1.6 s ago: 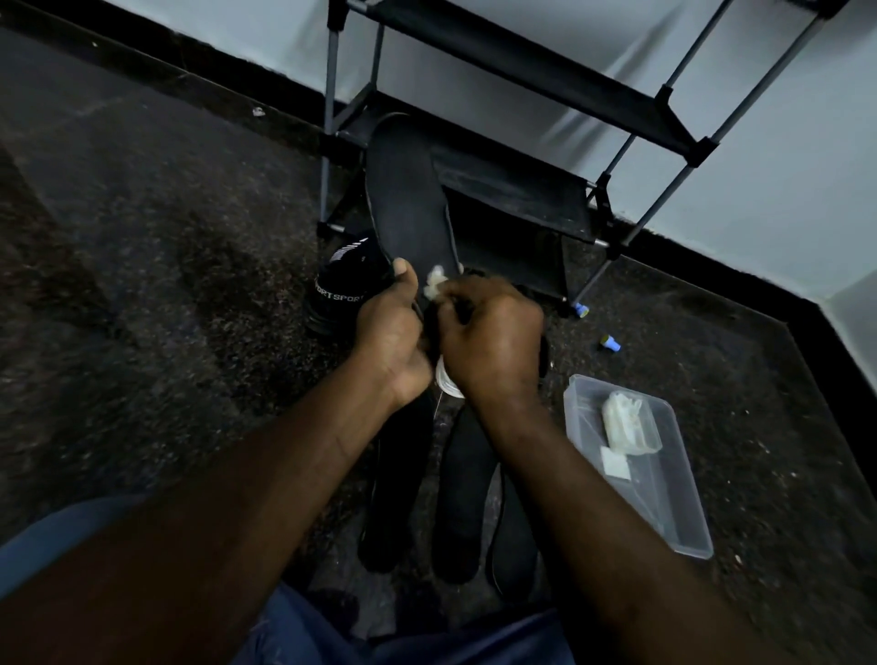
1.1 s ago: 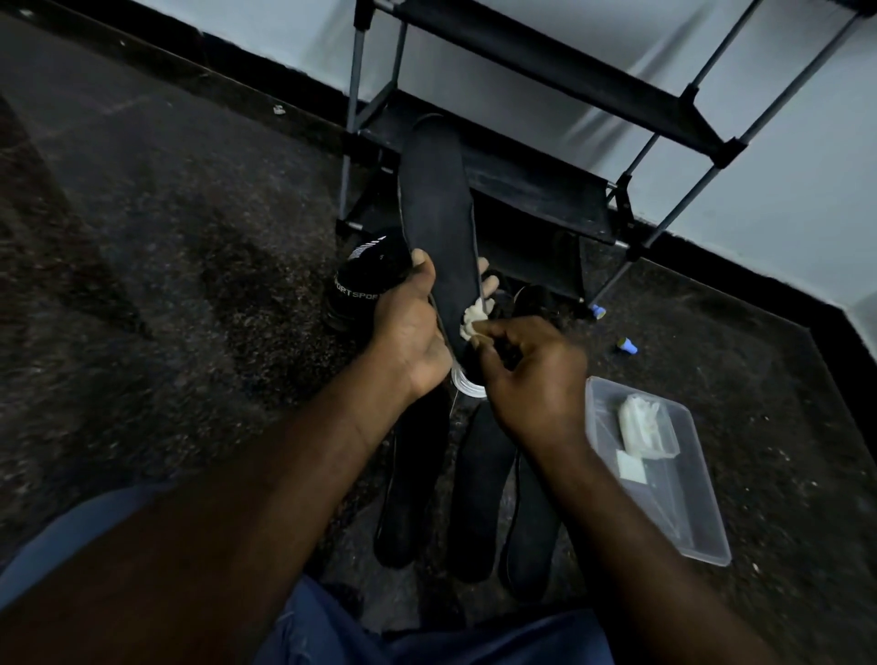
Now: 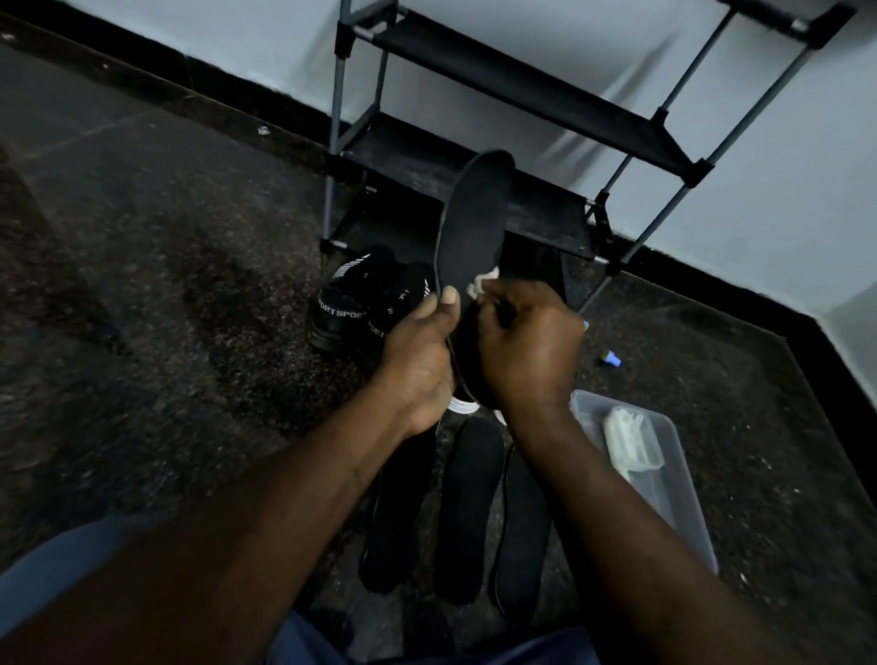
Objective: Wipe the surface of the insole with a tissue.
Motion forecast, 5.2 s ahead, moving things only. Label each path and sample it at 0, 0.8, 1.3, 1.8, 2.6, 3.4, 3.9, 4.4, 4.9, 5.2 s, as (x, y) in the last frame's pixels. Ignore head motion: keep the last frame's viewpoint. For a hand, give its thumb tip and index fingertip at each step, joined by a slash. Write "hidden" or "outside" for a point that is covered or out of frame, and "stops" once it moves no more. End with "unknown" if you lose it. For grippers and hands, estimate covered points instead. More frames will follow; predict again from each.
black insole: (467, 267) (489, 304) (481, 315) (483, 363) (481, 323) (430, 273) (415, 275) (410, 334) (334, 445) (336, 452)
crumpled white tissue: (482, 284) (506, 256) (484, 255) (477, 254) (463, 334) (431, 371) (460, 369) (461, 417) (444, 483) (454, 497)
left hand: (453, 296)/(475, 289) (479, 327)/(497, 295) (471, 358)/(491, 271) (476, 366)/(503, 286) (469, 315)/(477, 312) (403, 271)/(430, 268) (395, 270)/(417, 266) (395, 329)/(409, 321) (324, 427)/(315, 426) (327, 437)/(319, 439)
right hand: (491, 303)/(486, 285) (519, 276)/(509, 253) (496, 273)/(489, 256) (483, 281)/(477, 267) (472, 365)/(458, 343) (449, 399)/(437, 376) (468, 385)/(470, 370) (466, 431)/(466, 419) (449, 490)/(447, 482) (460, 504)/(458, 497)

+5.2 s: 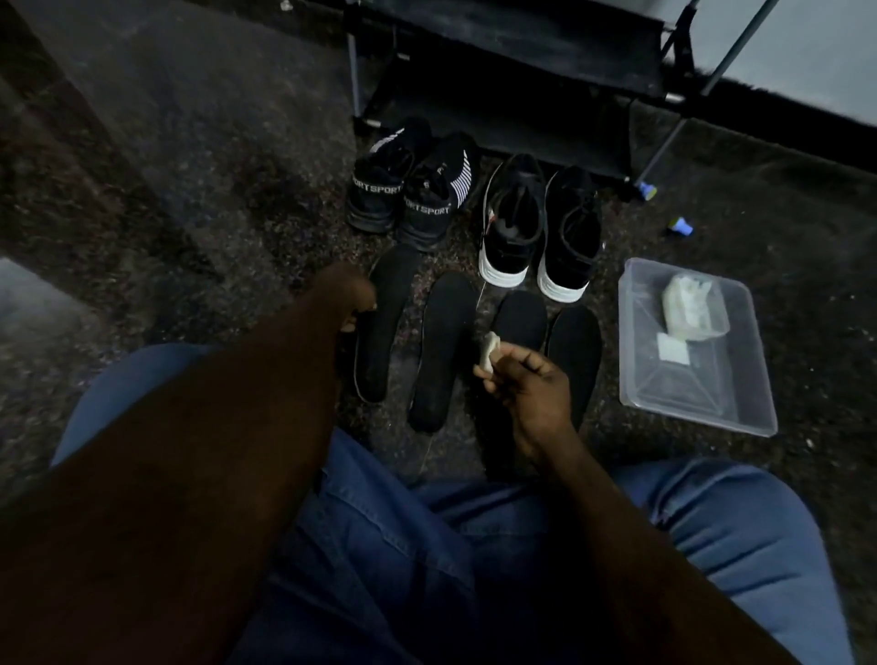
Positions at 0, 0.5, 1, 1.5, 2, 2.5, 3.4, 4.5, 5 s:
black insole: (382, 322) (386, 324) (383, 266) stops
crumpled white tissue: (489, 351) (484, 355) (520, 337) (462, 323) (455, 303) (446, 309) (455, 320) (420, 406) (468, 291)
left hand: (371, 306)/(365, 309) (381, 302)/(354, 275) (446, 341)/(419, 319) (424, 339)/(441, 277) (428, 336)/(450, 277) (429, 342)/(448, 280) (431, 340)/(449, 277) (432, 343)/(447, 274) (431, 345)/(439, 273)
right hand: (495, 357)/(493, 351) (493, 364)/(486, 348) (526, 347)/(522, 334) (471, 331)/(462, 322) (461, 316)/(470, 312) (446, 307)/(458, 321) (458, 326)/(467, 327) (432, 403)/(441, 404) (466, 294)/(480, 297)

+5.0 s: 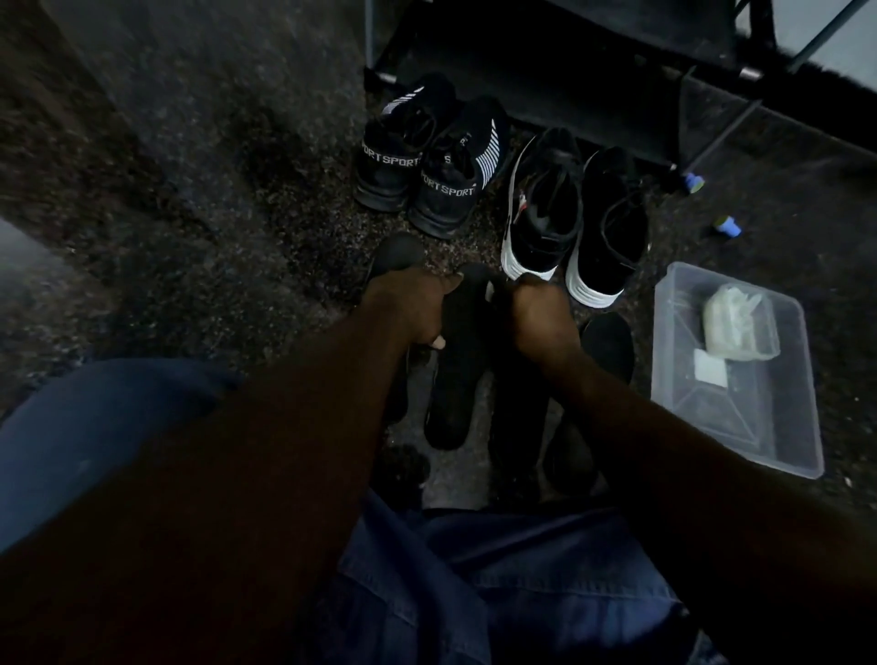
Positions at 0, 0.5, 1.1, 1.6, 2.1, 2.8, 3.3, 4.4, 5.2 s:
crumpled white tissue: (489, 291) (462, 262) (472, 272) (459, 326) (423, 428) (513, 379) (487, 337) (502, 416) (638, 407)
left hand: (443, 351)/(457, 267) (442, 349)/(437, 262) (440, 349)/(431, 248) (443, 346)/(442, 250) (444, 348)/(440, 251) (453, 332)/(460, 283) (462, 351)/(489, 288) (507, 368)/(535, 329) (553, 399)/(567, 358)
right hand: (488, 295)/(502, 298) (475, 268)/(486, 265) (474, 277)/(485, 281) (462, 330)/(467, 334) (448, 423)/(451, 415) (522, 387)/(515, 376) (494, 349)/(510, 353) (512, 414)/(529, 430) (638, 422)/(644, 396)

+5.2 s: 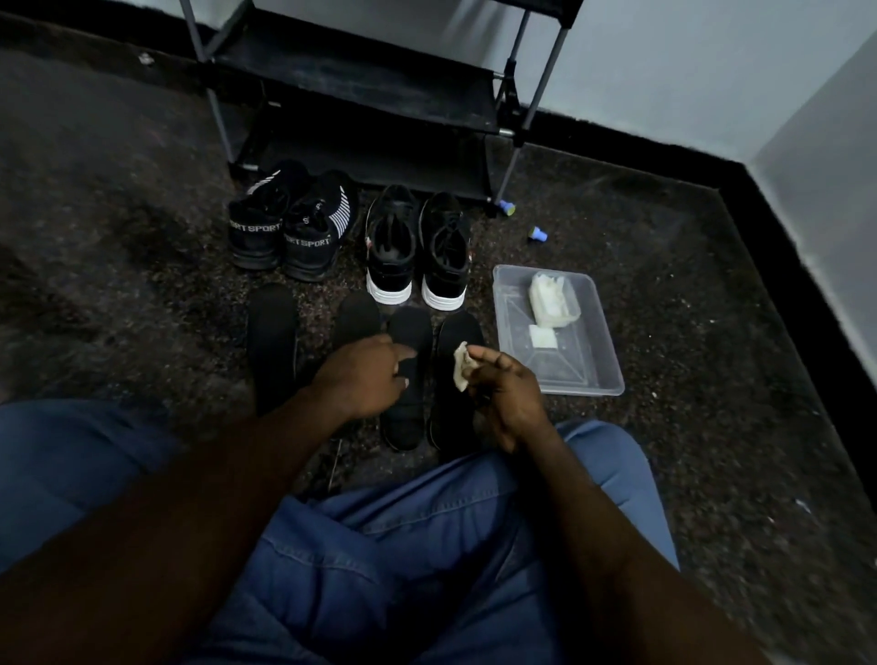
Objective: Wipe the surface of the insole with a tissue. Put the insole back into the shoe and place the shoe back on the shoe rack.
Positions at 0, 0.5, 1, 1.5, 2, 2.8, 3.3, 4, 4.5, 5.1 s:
black insole: (408, 380) (408, 380) (408, 380) (409, 377) (413, 379) (396, 343) (391, 383) (382, 393) stops
black insole: (451, 384) (451, 384) (451, 384) (454, 370) (456, 370) (458, 342) (469, 335) (453, 263) (477, 148) (474, 101)
crumpled white tissue: (463, 365) (549, 310) (551, 300) stops
left hand: (407, 377)/(415, 345) (423, 352)/(429, 322) (431, 344)/(439, 318) (414, 372)/(388, 337) (402, 390)/(391, 341) (387, 352)/(394, 334) (382, 383)/(377, 356) (431, 236)/(436, 228) (465, 153)/(465, 133) (471, 122)/(473, 114)
right hand: (466, 376)/(464, 355) (551, 307)/(555, 307) (551, 293)/(546, 294) (451, 380)/(473, 360) (451, 385)/(471, 365) (466, 353)/(475, 348) (488, 335)/(492, 339) (468, 320)/(477, 311) (482, 209)/(497, 198) (479, 130)/(487, 123)

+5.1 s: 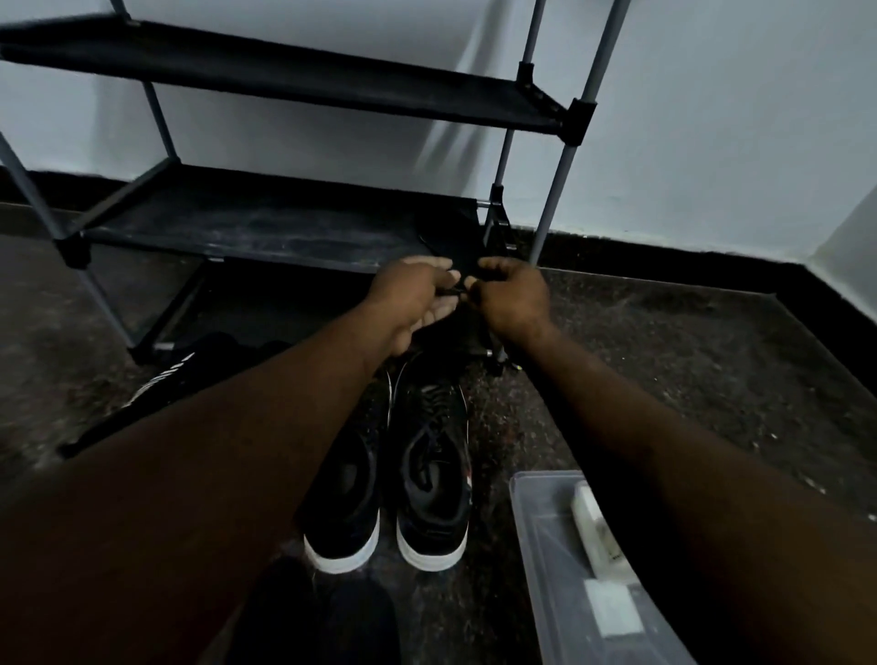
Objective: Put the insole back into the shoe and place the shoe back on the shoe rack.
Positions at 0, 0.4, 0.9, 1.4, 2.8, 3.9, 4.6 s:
black insole: (360, 624) (360, 624) (360, 624) (387, 636) (397, 496) (387, 238) (380, 226)
left hand: (449, 277)/(453, 264) (449, 283)/(446, 264) (368, 523)/(382, 525) outside (348, 376)/(350, 387) (374, 287)/(379, 278) (371, 303)/(354, 251)
right hand: (463, 282)/(475, 270) (444, 262)/(466, 252) (403, 601)/(406, 600) outside (417, 646)/(422, 628) (385, 284)/(402, 264) (387, 281)/(408, 265)

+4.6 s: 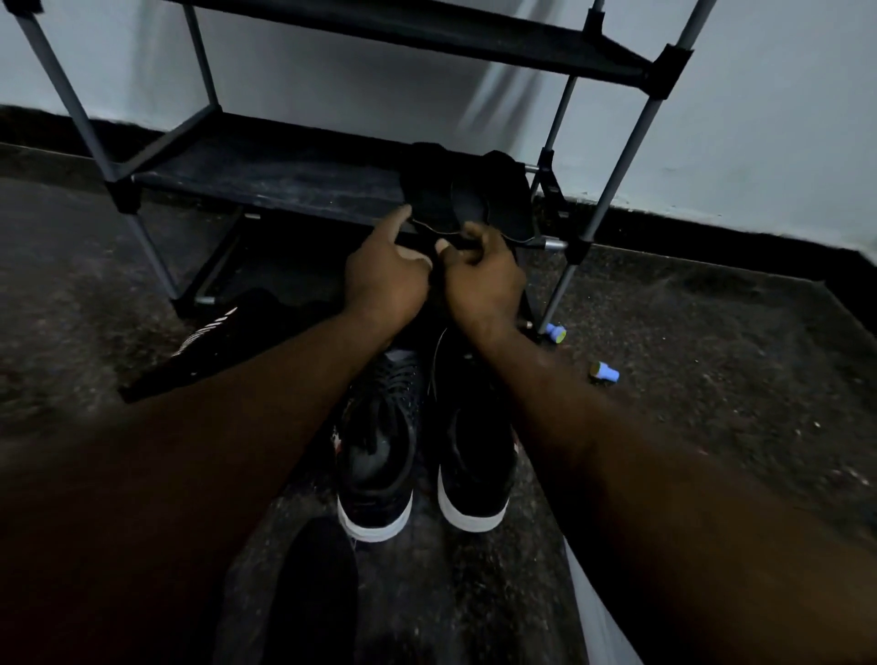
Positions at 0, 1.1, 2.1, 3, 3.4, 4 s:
black insole: (157, 650) (157, 650) (157, 650) (157, 650) (157, 650) (188, 655)
black insole: (314, 603) outside (286, 223) (290, 164) stops
left hand: (424, 263)/(408, 208) (289, 653)/(250, 613) (248, 270)/(255, 236) (152, 346)/(166, 347) (134, 566)/(143, 553) (163, 653)/(157, 629)
right hand: (442, 241)/(462, 227) outside (295, 307)/(308, 303) (227, 299)/(252, 276) (151, 647)/(153, 634) outside

